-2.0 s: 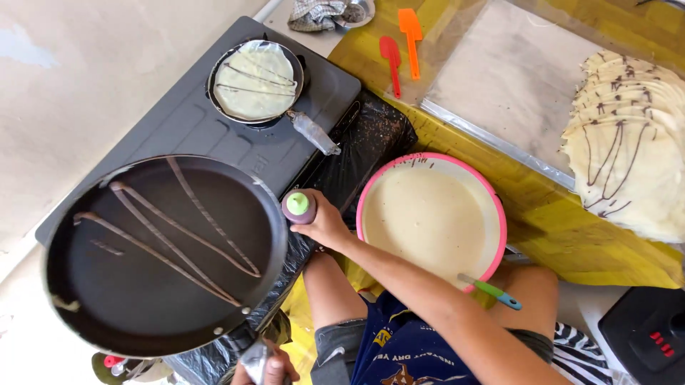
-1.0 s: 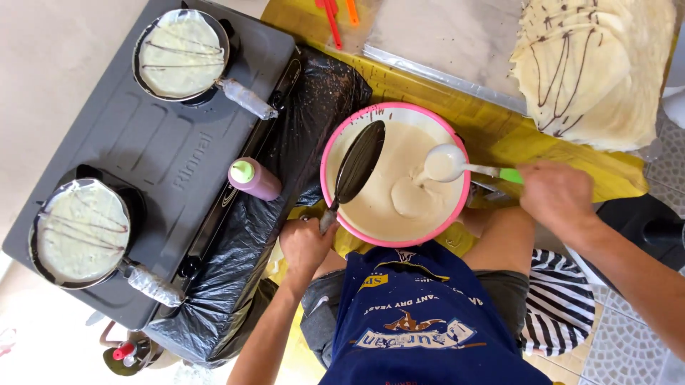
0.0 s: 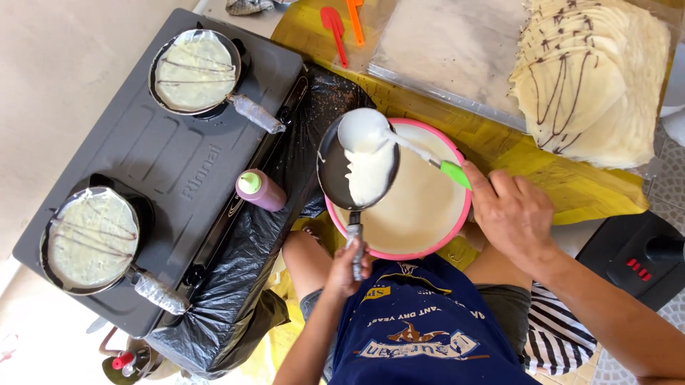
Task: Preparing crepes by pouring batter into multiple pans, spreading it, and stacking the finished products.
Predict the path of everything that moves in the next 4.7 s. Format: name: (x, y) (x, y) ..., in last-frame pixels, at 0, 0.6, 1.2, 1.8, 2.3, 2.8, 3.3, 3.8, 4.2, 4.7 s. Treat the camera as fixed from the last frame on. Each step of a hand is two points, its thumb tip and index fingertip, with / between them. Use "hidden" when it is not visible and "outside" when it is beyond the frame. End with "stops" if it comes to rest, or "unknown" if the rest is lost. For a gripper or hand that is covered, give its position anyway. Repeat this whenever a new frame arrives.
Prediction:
small black frying pan with wrapped handle: (358, 163) (409, 182) (428, 174) (387, 168) (385, 181) (372, 181) (229, 69) (204, 67) stops
small black frying pan with wrapped handle: (196, 73) (196, 73) (196, 73) (196, 73) (196, 73) (196, 73) outside (473, 129) (591, 103) (614, 52)
ladle with green handle: (417, 151) (443, 168) (476, 159) (463, 207) (449, 234) (462, 230) stops
left hand: (356, 235)/(365, 247) (379, 212)/(375, 232) (384, 247)/(385, 253) (345, 228)/(328, 234) (337, 234)/(332, 234) (373, 245)/(375, 256) (273, 127)/(284, 137) (244, 124)/(267, 130) (380, 224)/(398, 234) (396, 214)/(405, 216)
right hand: (485, 181)/(467, 165) (493, 206)/(489, 184) (526, 212)/(526, 185) (482, 230)/(496, 215) (471, 248)/(464, 239) (309, 124)/(314, 110) (292, 52)/(275, 67) (529, 211)/(501, 201) (593, 201)/(631, 169) (616, 171)/(659, 135)

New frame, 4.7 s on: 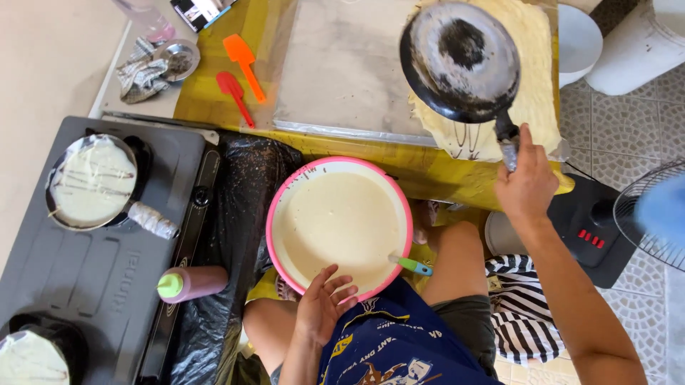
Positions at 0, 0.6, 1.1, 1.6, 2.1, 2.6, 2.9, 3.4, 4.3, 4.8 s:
small black frying pan with wrapped handle: (460, 62) (101, 349) (211, 298) (327, 241) (228, 255) (154, 325) (273, 246) (291, 231) (276, 223) (286, 200)
purple squeeze bottle with green cap: (193, 283) (193, 283) (260, 266) (388, 258) (296, 201) (224, 247) (186, 272) stops
ladle with green handle: (408, 263) (408, 263) (408, 263) (408, 263) (408, 263) (408, 263) (388, 247) (383, 212) (308, 213) (311, 249)
left hand: (321, 272)/(336, 266) outside/(231, 379) (256, 374)/(266, 383) (331, 317)/(335, 329) (264, 353)/(272, 354) outside (286, 335)/(291, 342) (281, 301)/(268, 315) (272, 294)/(288, 307) (301, 276)/(317, 287)
right hand: (506, 166)/(524, 128) (237, 300)/(239, 279) (247, 288)/(249, 247) (367, 269)/(369, 235) (283, 219)/(286, 181) (256, 274)/(250, 244) (416, 248)/(417, 244) (428, 210)/(433, 205) (381, 219)/(364, 206) (389, 255)/(368, 240)

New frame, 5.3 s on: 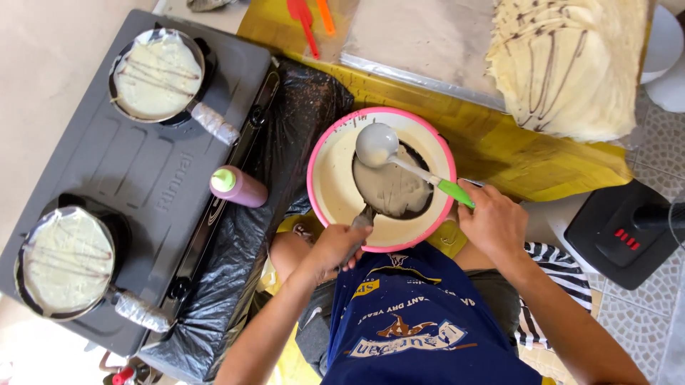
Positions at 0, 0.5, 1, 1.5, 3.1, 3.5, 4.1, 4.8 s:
small black frying pan with wrapped handle: (393, 180) (406, 170) (359, 175) (366, 197) (77, 254) (83, 263) stops
small black frying pan with wrapped handle: (65, 263) (65, 263) (65, 263) (65, 263) (353, 117) (579, 88) (566, 60) (139, 320)
purple squeeze bottle with green cap: (239, 187) (239, 187) (239, 187) (239, 187) (239, 187) (239, 187) (239, 187) (252, 200)
ladle with green handle: (420, 173) (448, 179) (443, 205) (432, 230) (456, 231) stops
left hand: (367, 228)/(362, 243) (374, 248)/(373, 261) (327, 244)/(311, 251) (326, 251)/(322, 255) (136, 293)/(160, 284) (226, 303)/(225, 305) (298, 263)/(324, 259) (263, 367)/(259, 362)
right hand: (463, 207)/(463, 185) (501, 215)/(500, 191) (481, 225)/(480, 206) (462, 239)/(453, 226) (443, 203)/(409, 188) (547, 209)/(548, 205) (549, 185)/(573, 158) (252, 227)/(259, 176)

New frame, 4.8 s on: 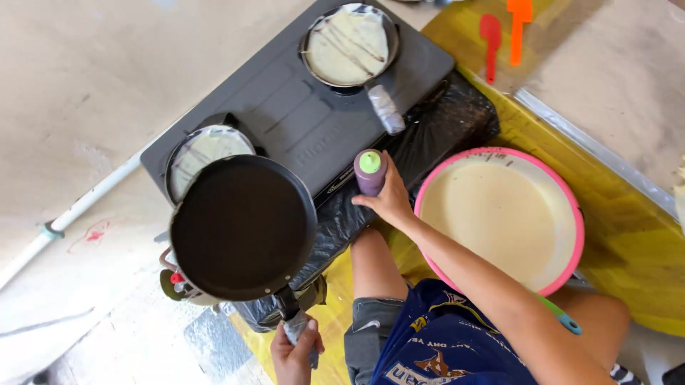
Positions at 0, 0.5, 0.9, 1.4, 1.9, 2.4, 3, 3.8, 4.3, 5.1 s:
small black frying pan with wrapped handle: (243, 227) (444, 209) (503, 230) (332, 180) (358, 189) (458, 214) (488, 206) (479, 178) (520, 224) (559, 242)
purple squeeze bottle with green cap: (370, 173) (515, 259) (564, 240) (458, 182) (408, 178) (364, 175) stops
ladle with green handle: (557, 313) (557, 313) (557, 313) (557, 313) (561, 285) (566, 258) (575, 254) (597, 232) (586, 238) (650, 244)
left hand: (314, 323)/(310, 317) (423, 291)/(417, 298) (465, 306)/(458, 308) (366, 291)/(362, 288) (378, 310)/(374, 305) (424, 276)/(408, 284) (443, 243)/(434, 257) (453, 265)/(454, 271) (481, 244)/(469, 264) (485, 300)/(481, 308)
right hand: (358, 197)/(387, 155) (495, 265)/(502, 235) (560, 272)/(574, 248) (448, 199)/(464, 156) (458, 237)/(458, 224) (590, 279)/(589, 277) (619, 306)/(626, 280) (649, 301)/(653, 266) (622, 301)/(635, 274) (673, 321)/outside

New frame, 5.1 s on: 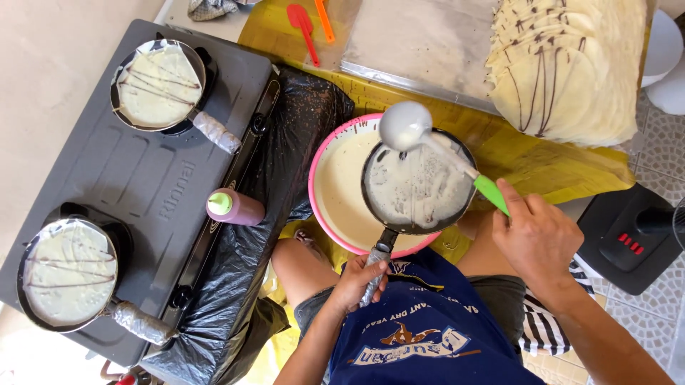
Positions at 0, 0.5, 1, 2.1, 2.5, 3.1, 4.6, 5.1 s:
small black frying pan with wrapped handle: (159, 86) (159, 86) (159, 86) (159, 86) (159, 86) (196, 3) outside (203, 190)
small black frying pan with wrapped handle: (418, 182) (407, 183) (415, 188) (376, 190) (361, 176) (217, 89) (164, 100) (164, 100)
ladle with green handle: (454, 159) (450, 169) (441, 168) (436, 232) (442, 239) stops
left hand: (384, 264)/(386, 272) (376, 265)/(375, 272) (374, 271)/(375, 279) (326, 252)/(322, 253) (336, 250)/(326, 254) (254, 161)/(265, 164) (247, 196)/(287, 183) (320, 273)/(307, 253)
right hand: (505, 208)/(504, 180) (516, 213)/(508, 188) (499, 211)/(497, 187) (442, 245)/(446, 235) (296, 163)/(291, 151) (281, 74)/(266, 84) (618, 28)/outside (310, 233)/(307, 259)

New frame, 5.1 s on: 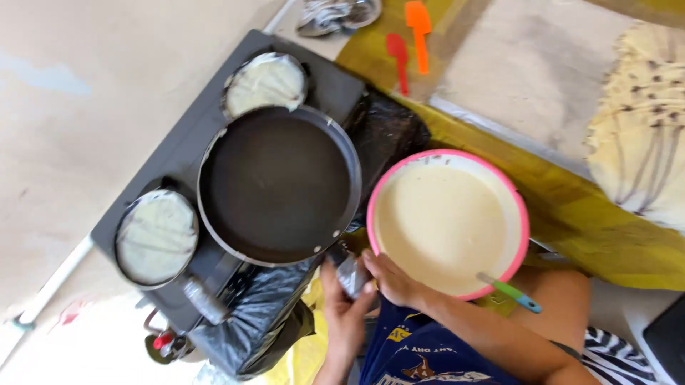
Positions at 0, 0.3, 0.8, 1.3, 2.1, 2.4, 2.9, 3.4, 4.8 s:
small black frying pan with wrapped handle: (279, 185) (225, 256) (400, 231) (447, 239) (231, 247) (376, 221) (408, 215) (417, 205) (455, 235)
purple squeeze bottle with green cap: (296, 212) (296, 212) (465, 270) (530, 277) (349, 224) (297, 209) stops
ladle with green handle: (506, 290) (506, 290) (506, 290) (506, 290) (506, 290) (482, 274) (523, 240) (477, 235) (488, 247)
left hand: (371, 291)/(361, 268) (295, 344)/(289, 337) (385, 313)/(379, 318) (415, 314)/(407, 321) (297, 348)/(294, 344) (366, 314)/(360, 315) (376, 279)/(357, 282) (385, 257)/(378, 273) (418, 272)/(405, 285)
right hand: (368, 249)/(358, 273) (294, 236)/(300, 190) (446, 281)/(451, 244) (507, 276)/(528, 247) (317, 236)/(325, 192) (499, 270)/(507, 274) (570, 254)/(568, 253) (538, 272)/(535, 245) (540, 285)/(544, 258)

